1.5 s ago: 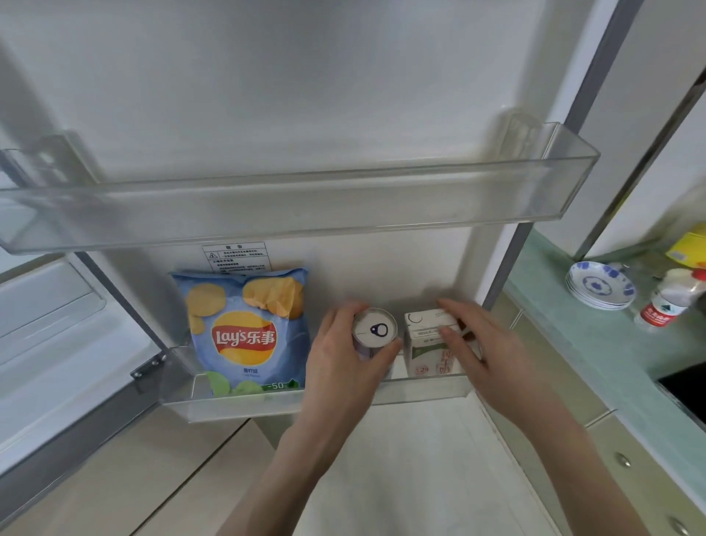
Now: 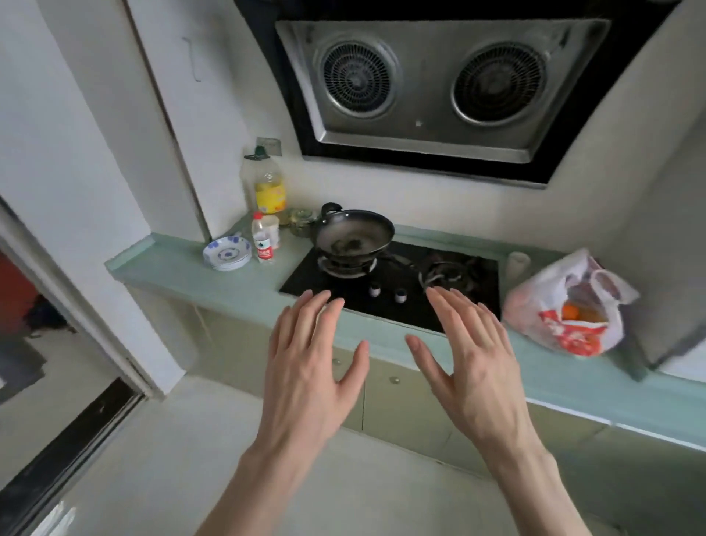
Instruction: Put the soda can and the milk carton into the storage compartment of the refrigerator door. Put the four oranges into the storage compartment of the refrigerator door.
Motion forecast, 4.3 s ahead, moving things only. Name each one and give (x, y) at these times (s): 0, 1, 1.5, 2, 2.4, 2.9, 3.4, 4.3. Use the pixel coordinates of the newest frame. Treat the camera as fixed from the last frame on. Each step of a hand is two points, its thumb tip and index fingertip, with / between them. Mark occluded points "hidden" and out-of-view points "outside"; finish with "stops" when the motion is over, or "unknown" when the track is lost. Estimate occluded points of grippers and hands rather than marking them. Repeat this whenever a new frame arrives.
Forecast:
white plastic bag with red print: (568, 307) (568, 307) (568, 307) (564, 301) (560, 313) (592, 280) (599, 277) (586, 280)
left hand: (358, 340)/(336, 303) (599, 279)/(590, 257) (596, 261)/(591, 248) (585, 286)/(582, 283) (574, 304)/(563, 291) (576, 244)/(572, 239) (554, 241)/(566, 215) (539, 274)/(564, 241)
right hand: (413, 334)/(433, 293) (619, 294)/(636, 274) (619, 261)/(627, 246) (602, 287)/(611, 265) (602, 299)/(604, 277) (666, 265)/(670, 282) (668, 268)/(698, 271) (595, 307)/(619, 272)

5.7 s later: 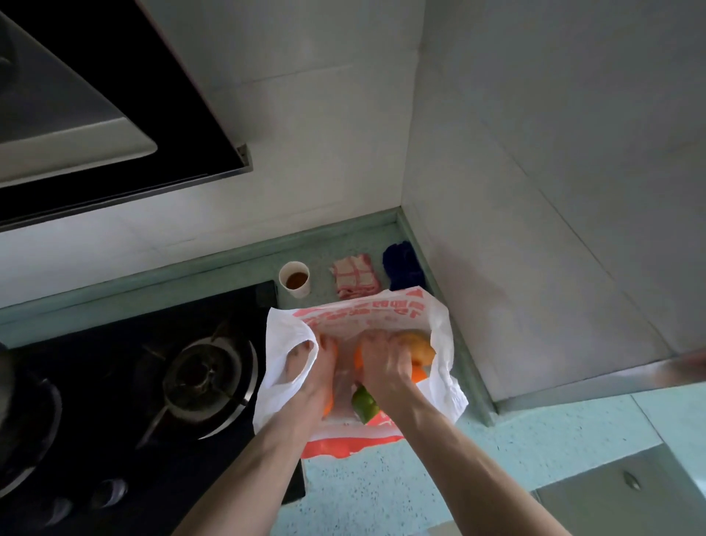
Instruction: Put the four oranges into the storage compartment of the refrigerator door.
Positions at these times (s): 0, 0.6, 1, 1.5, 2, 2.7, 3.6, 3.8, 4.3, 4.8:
white plastic bag with red print: hidden (365, 385) (384, 377) stops
orange: hidden (334, 360) (331, 394) (280, 527) outside hidden hidden hidden hidden hidden
orange: hidden (365, 354) (374, 382) (395, 446) outside hidden hidden hidden hidden hidden

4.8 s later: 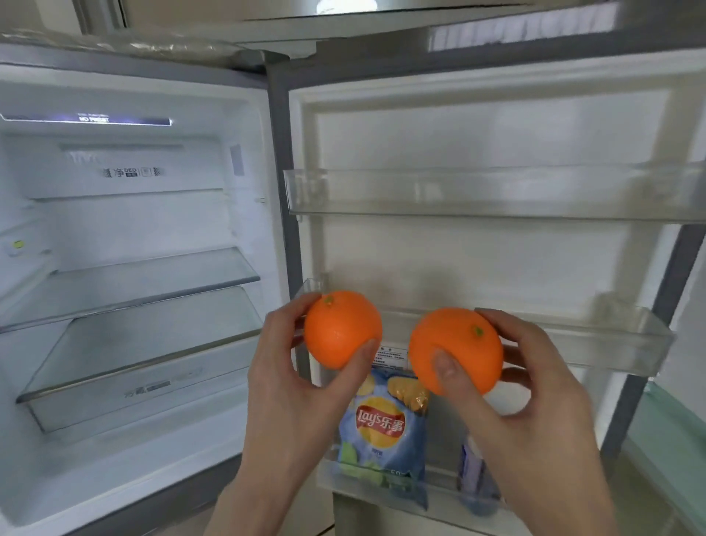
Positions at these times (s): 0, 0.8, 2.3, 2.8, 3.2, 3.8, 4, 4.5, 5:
orange: (343, 329) (347, 279) (352, 295) hidden hidden hidden hidden hidden hidden
orange: (456, 351) (400, 278) (410, 298) hidden hidden hidden hidden hidden hidden
left hand: (376, 354)/(327, 297) (365, 291)/(354, 255) (474, 441)/(475, 400) unknown
right hand: (449, 376)/(477, 311) (379, 278)/(411, 248) outside/(639, 481) unknown

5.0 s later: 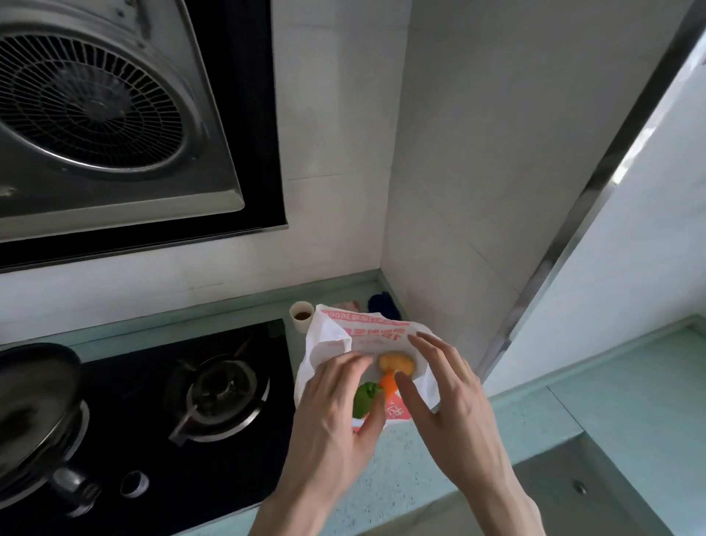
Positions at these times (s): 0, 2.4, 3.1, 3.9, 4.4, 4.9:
white plastic bag with red print: (366, 362) (373, 388) (367, 383) (367, 383) hidden hidden
orange: hidden (347, 386) (318, 401) hidden hidden hidden
orange: (389, 382) (384, 378) (361, 374) hidden hidden hidden
left hand: (384, 394)/(377, 359) (351, 401)/(339, 358) (348, 417)/(306, 376) unknown
right hand: (397, 375)/(407, 336) (390, 371)/(394, 365) (345, 402)/(354, 355) unknown

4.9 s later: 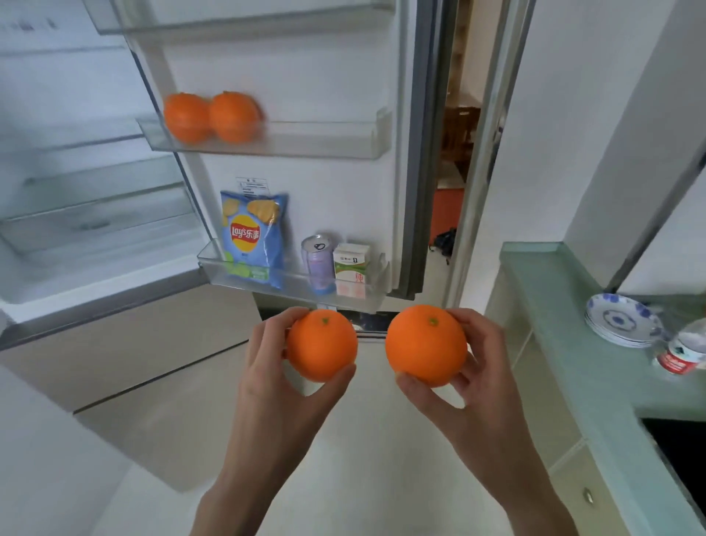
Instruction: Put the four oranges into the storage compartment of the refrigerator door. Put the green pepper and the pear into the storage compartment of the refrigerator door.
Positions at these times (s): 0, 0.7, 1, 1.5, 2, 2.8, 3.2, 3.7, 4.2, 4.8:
orange: (322, 345) (249, 223) (219, 140) (237, 81) (267, 94) (280, 117) (270, 115) (270, 117) (270, 117) hidden
orange: (426, 345) (332, 210) (303, 115) (305, 71) (321, 92) (317, 116) (317, 117) (316, 119) (316, 119) hidden
left hand: (356, 380)/(314, 320) (276, 239)/(235, 194) (236, 161)/(186, 105) (243, 103)/(213, 56) (268, 112)/(260, 62) (272, 125)/(283, 96) (257, 117)/(278, 94) (235, 88)/(251, 68) (279, 172)/(288, 140) outside/(705, 512)
right hand: (396, 393)/(444, 317) (308, 232)/(343, 174) (269, 113)/(314, 69) (267, 95)/(303, 35) (282, 105)/(316, 48) (282, 113)/(308, 92) (285, 117)/(303, 90) (284, 90)/(312, 61) (325, 183)/(381, 140) unknown

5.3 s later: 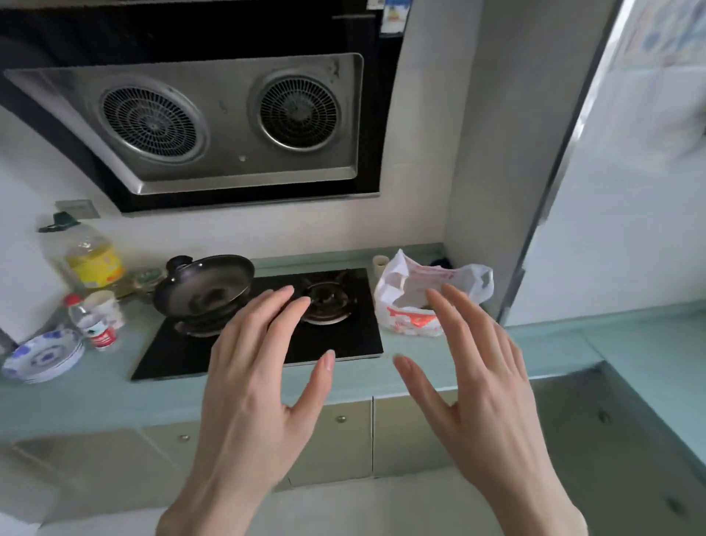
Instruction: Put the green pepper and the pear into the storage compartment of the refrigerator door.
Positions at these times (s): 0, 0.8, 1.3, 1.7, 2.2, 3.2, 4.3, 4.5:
white plastic bag with red print: (428, 294) (428, 294) (428, 294) (428, 289) (435, 271) (429, 268) (434, 260) (434, 260)
green bell pepper: hidden (424, 319) (424, 319) (424, 319) (424, 319) (424, 319) (427, 296) (427, 292)
left hand: (322, 351)/(304, 301) (390, 259)/(388, 239) (409, 255)/(411, 250) (417, 277)/(417, 271) (401, 295)/(399, 260) (412, 278)/(405, 255) unknown
right hand: (403, 356)/(432, 296) (422, 267)/(436, 243) (437, 267)/(435, 257) (439, 284)/(437, 269) (448, 278)/(456, 244) (440, 279)/(444, 249) unknown

